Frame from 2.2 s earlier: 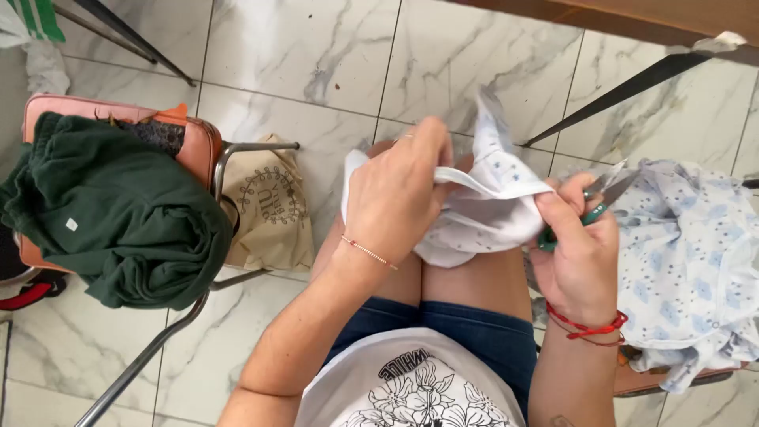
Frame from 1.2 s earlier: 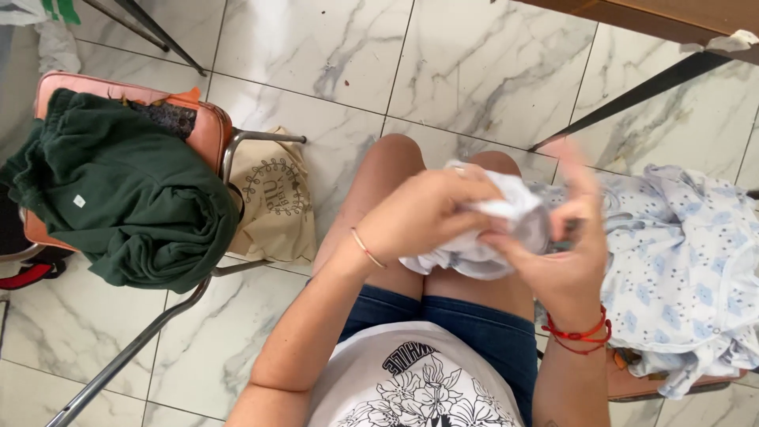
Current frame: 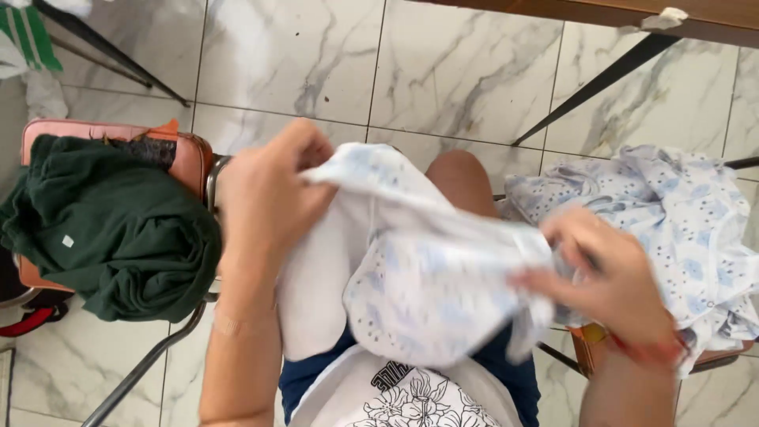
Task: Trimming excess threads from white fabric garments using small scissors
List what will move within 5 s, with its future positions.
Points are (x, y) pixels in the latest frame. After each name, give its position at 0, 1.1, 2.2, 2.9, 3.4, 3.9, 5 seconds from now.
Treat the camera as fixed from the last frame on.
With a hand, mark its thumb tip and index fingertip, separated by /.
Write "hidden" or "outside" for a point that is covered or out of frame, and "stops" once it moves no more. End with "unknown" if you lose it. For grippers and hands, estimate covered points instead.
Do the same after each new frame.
white baby shirt with blue cloud print: (409, 261) (438, 219) (439, 214) (434, 222) (442, 222) (455, 222) (624, 254)
small green thread snips: (587, 255) (590, 239) (557, 267) (582, 263) hidden hidden (731, 358)
left hand: (337, 166)/(319, 169) (536, 320)/(516, 275) (481, 234)/(483, 235) (423, 174)/(430, 188) (430, 200)/(425, 198) (430, 211)/(436, 210) (600, 127)/(561, 136)
right hand: (513, 284)/(590, 274) (595, 226)/(555, 250) (520, 273)/(506, 259) (562, 247)/(571, 240) (460, 201)/(451, 197) (454, 219)/(454, 209) (682, 321)/(720, 332)

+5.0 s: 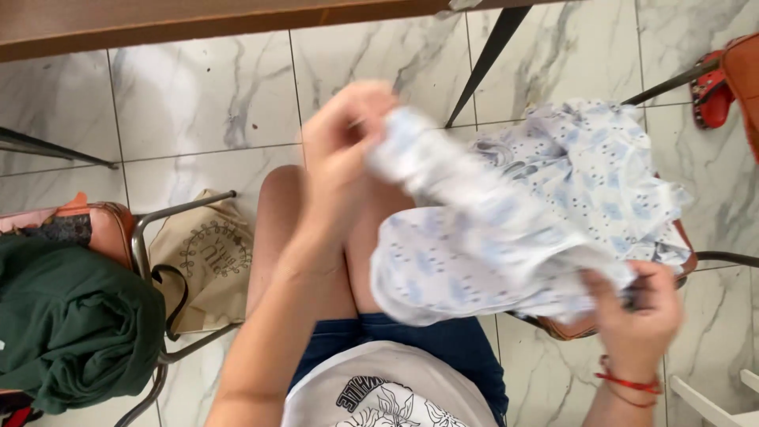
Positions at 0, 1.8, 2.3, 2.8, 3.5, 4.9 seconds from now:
white baby shirt with blue cloud print: (486, 231) hidden (556, 207) stops
plain white garment: hidden hidden (195, 366) (353, 250) (348, 247) (313, 243)
small green thread snips: (634, 294) hidden (439, 215) (474, 267) (465, 187) (433, 296)

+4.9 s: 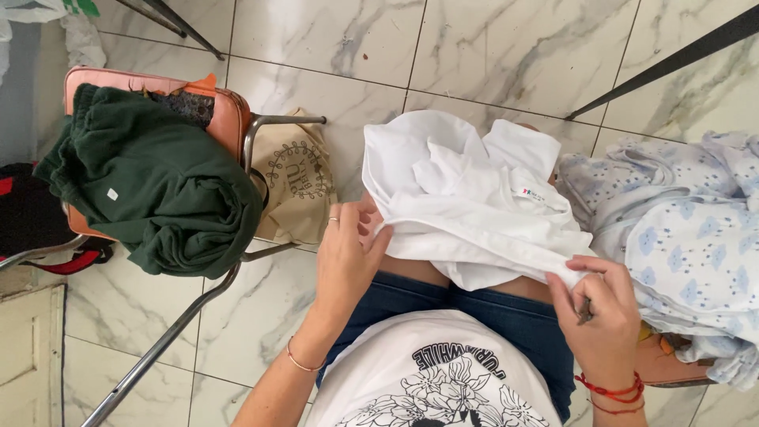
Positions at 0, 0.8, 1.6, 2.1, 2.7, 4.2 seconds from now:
plain white garment: (463, 208) (498, 272) (468, 195) (475, 197) (474, 196) (487, 197)
small green thread snips: (585, 308) outside (577, 281) (556, 274) (561, 273) (709, 277)
left hand: (388, 231)/(368, 216) (356, 277)/(357, 253) (511, 275)/(520, 225) (526, 264)/(526, 247) (532, 268)/(535, 249) (501, 233)/(518, 242)
right hand: (557, 273)/(585, 316) (748, 340)/(756, 345) (559, 286)/(562, 276) (541, 274)/(552, 285) (554, 275)/(562, 306) (699, 257)/(654, 258)

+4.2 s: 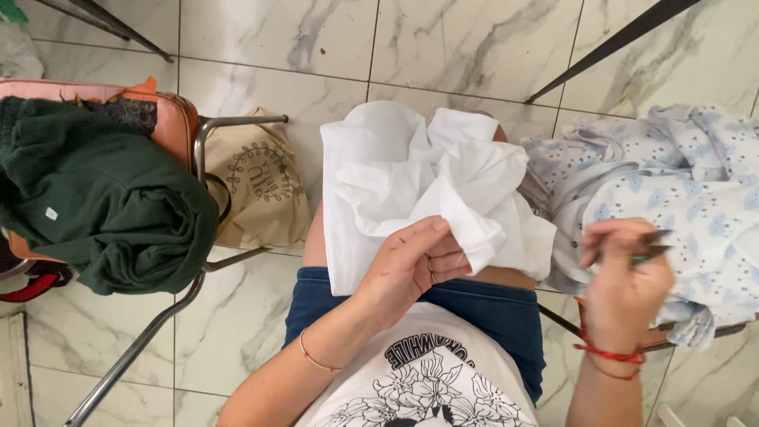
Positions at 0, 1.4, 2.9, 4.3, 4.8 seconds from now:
small green thread snips: (640, 249) (515, 265) (555, 175) (601, 247) (567, 286)
left hand: (443, 225)/(461, 233) (484, 235)/(477, 233) (389, 283)/(375, 282) (519, 249)/(508, 245) (524, 245)/(517, 237)
right hand: (629, 231)/(593, 235) (519, 276)/(518, 281) (536, 147)/(535, 154) (566, 257)/(571, 211) (546, 285)/(553, 266)

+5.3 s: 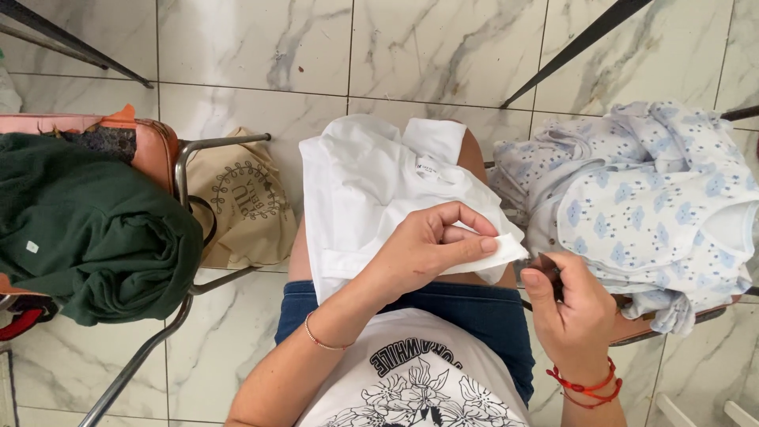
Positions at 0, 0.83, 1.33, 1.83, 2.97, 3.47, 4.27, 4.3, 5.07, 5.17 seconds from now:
plain white garment: (391, 196) (392, 197) (404, 209) (366, 232) (378, 197) (368, 195) stops
small green thread snips: (546, 270) (569, 263) (586, 250) outside outside outside hidden hidden hidden hidden
red-handled scissors: hidden hidden hidden outside outside (478, 178) (532, 271) (527, 271) (528, 283) (521, 288)
left hand: (493, 243)/(491, 240) (493, 249)/(491, 242) (429, 278)/(416, 272) (350, 335)/(378, 309) (439, 259)/(446, 239) (432, 257)/(441, 232) (431, 242)/(432, 225) (428, 236)/(428, 224) (453, 268)/(454, 257) (450, 264)/(447, 258)
right hand: (532, 272)/(540, 269) (564, 269)/(547, 284) (548, 234)/(554, 229) outside outside (497, 223)/(491, 188) (557, 324)/(525, 284) (558, 337)/(524, 285) (511, 331)/(541, 288) (508, 335)/(532, 289)

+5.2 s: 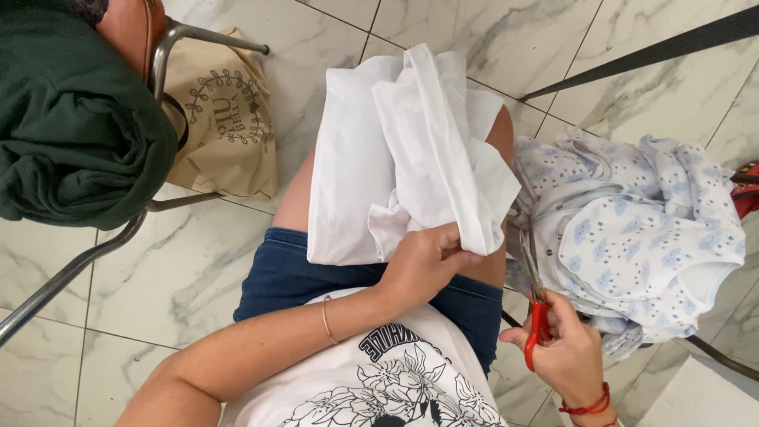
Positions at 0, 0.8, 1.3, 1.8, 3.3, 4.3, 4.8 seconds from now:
plain white garment: (406, 160) (412, 162) (413, 158) (413, 157) (415, 136) (418, 136) (422, 133)
red-handled scissors: (536, 297) (518, 298) (515, 291) (511, 290) (506, 253) (505, 242) (504, 245)
left hand: (478, 257)/(475, 249) (479, 261)/(485, 244) (477, 275)/(494, 247) (477, 277)/(494, 243) (472, 194)/(473, 167) (477, 210)/(484, 170) (477, 189)/(472, 150)
right hand: (499, 335)/(536, 297) (484, 329)/(533, 305) (488, 317)/(531, 296) (483, 319)/(528, 295) (475, 295)/(522, 270) (464, 280)/(519, 250) (463, 282)/(514, 257)

